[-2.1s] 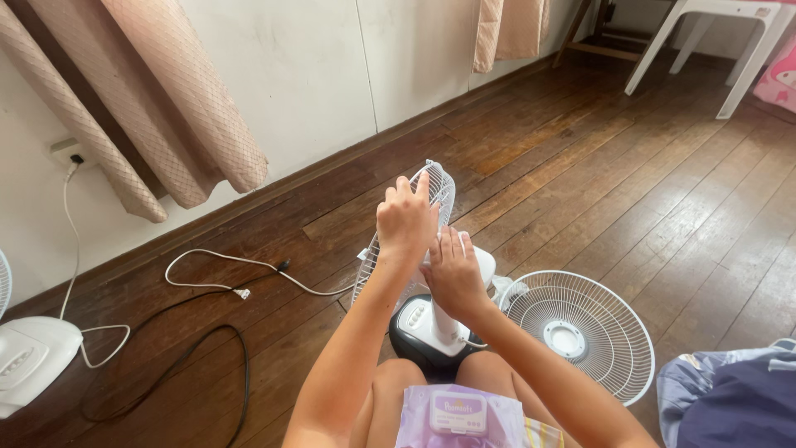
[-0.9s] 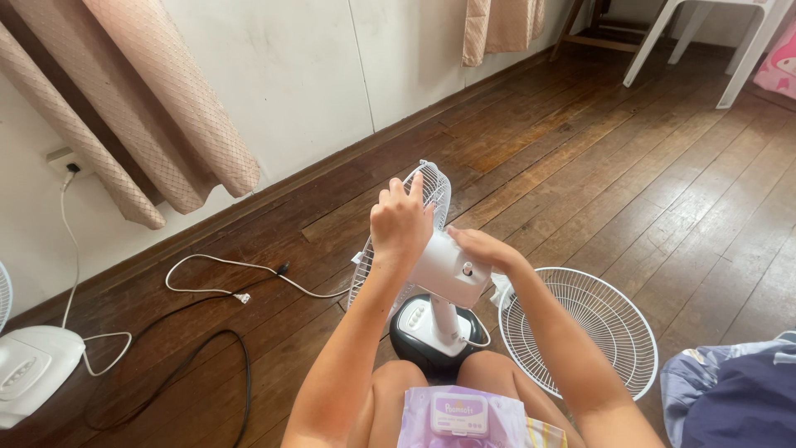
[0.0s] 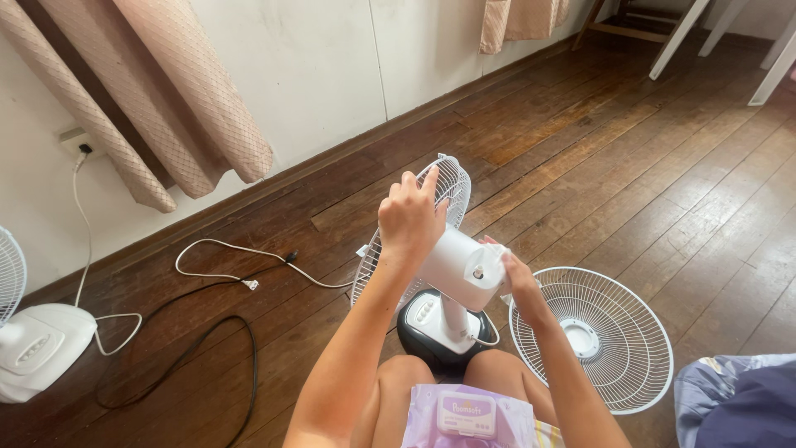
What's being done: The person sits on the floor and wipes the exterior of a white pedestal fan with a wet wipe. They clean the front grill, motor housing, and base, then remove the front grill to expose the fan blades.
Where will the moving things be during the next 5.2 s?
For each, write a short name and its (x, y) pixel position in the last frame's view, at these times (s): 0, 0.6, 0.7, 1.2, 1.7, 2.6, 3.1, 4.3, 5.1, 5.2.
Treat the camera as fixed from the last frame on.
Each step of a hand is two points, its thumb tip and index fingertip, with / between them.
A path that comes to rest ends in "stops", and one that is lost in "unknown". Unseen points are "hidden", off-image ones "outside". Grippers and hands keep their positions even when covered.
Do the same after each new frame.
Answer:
white wet wipe: (496, 256) (496, 266) (497, 273) (484, 264) (479, 269) (442, 264) (472, 234) (465, 279) (453, 306) (447, 296)
right hand: (506, 255)/(485, 243) (494, 285)/(490, 263) (492, 296)/(486, 274) (491, 266)/(478, 256) (485, 272)/(477, 265) (450, 271)/(439, 247) (477, 230)/(459, 241) (468, 307)/(444, 282) (446, 311)/(456, 291) (444, 305)/(453, 287)

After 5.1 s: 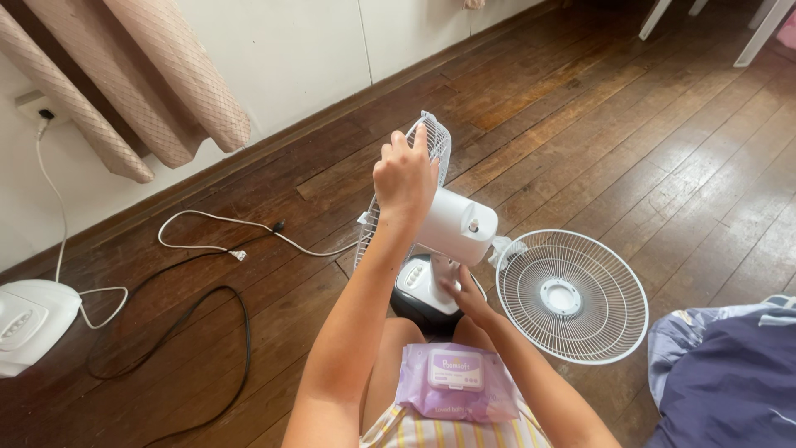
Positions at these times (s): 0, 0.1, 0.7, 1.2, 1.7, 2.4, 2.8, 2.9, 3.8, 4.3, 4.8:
white desk fan with black blades: (432, 224) (433, 223) (425, 200) (420, 192) (415, 182) (416, 179) (417, 179) (415, 180) (419, 180) (418, 178) (423, 193)
white wet wipe: (449, 276) (443, 267) hidden hidden (439, 229) (442, 237) (439, 223) (439, 227) (441, 241) (440, 227) (432, 234)
left hand: (438, 165)/(419, 125) (439, 164)/(420, 125) (436, 157)/(422, 120) (427, 156)/(415, 118) (423, 154)/(412, 119) (424, 152)/(414, 120) (424, 153)/(413, 121) (424, 153)/(414, 121) (426, 153)/(416, 122) (431, 141)/(415, 111) (383, 248)/(381, 243)
right hand: (442, 281)/(451, 262) (439, 276)/(449, 258) (448, 218)/(434, 212) (440, 216)/(437, 207) (447, 228)/(441, 223) (426, 245)/(435, 225) (419, 229)/(431, 210) (424, 236)/(435, 220) (434, 240)/(429, 231) (438, 231)/(441, 227) (440, 223)/(432, 223)

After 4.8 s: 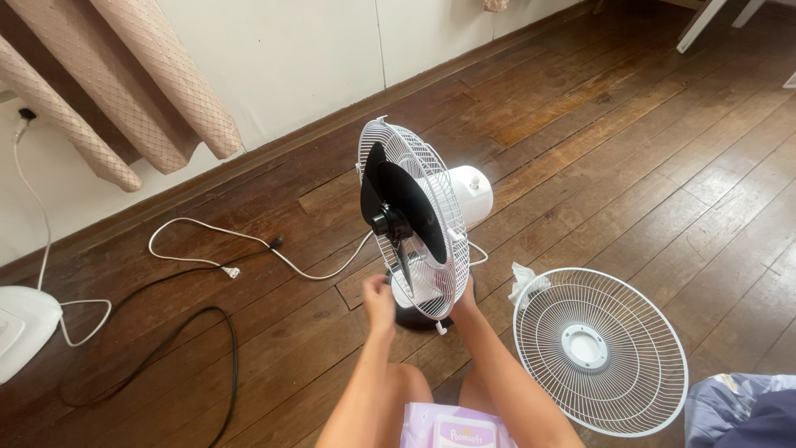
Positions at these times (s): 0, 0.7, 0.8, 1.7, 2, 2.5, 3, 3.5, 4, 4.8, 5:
white wet wipe: (439, 261) (426, 271) (424, 272) (430, 281) (439, 287) (456, 297) (404, 276) (423, 274) (424, 270) (399, 282) (400, 277)
left hand: (384, 279)/(382, 272) (451, 283)/(441, 261) (447, 291)/(439, 265) (464, 315)/(444, 276) (470, 294)/(460, 273) (430, 291)/(434, 294) (399, 271)/(409, 272) (429, 290)/(414, 267) (425, 280)/(416, 256) (397, 291)/(400, 281) (395, 287)/(393, 273)
right hand: (450, 254)/(440, 253) (446, 247)/(445, 228) (448, 242)/(445, 229) (440, 248)/(430, 242) (444, 246)/(435, 240) (444, 243)/(436, 237) (439, 246)/(431, 241) (436, 253)/(427, 248) stops

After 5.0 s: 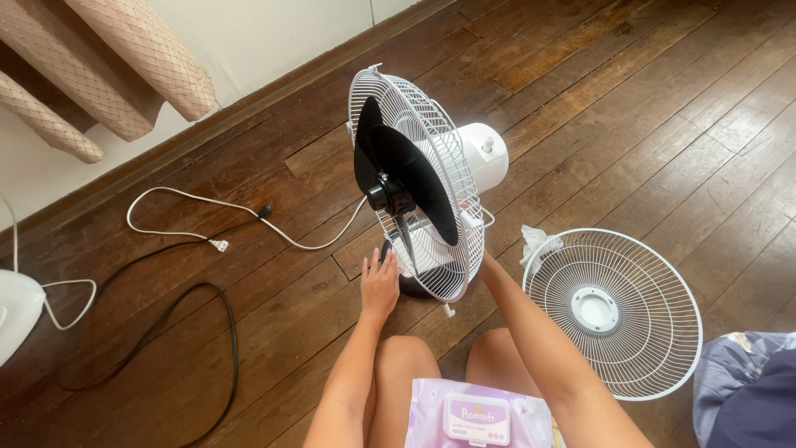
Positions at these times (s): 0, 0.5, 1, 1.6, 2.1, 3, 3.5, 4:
white wet wipe: (400, 258) (401, 256) (403, 254) (416, 261) (419, 256) (416, 246) (402, 268) (421, 267)
left hand: (396, 269)/(393, 253) (400, 270)/(399, 258) (407, 268)/(401, 251) (424, 278)/(416, 252) (427, 279)/(432, 257) (410, 235)/(403, 226) (401, 272)/(398, 265) (427, 268)/(428, 269)
right hand: (439, 232)/(431, 226) (439, 233)/(432, 227) (439, 232)/(433, 227) (439, 232)/(433, 227) (437, 235)/(431, 230) (438, 238)/(432, 233) (436, 236)/(431, 232) (445, 273)/(443, 266)

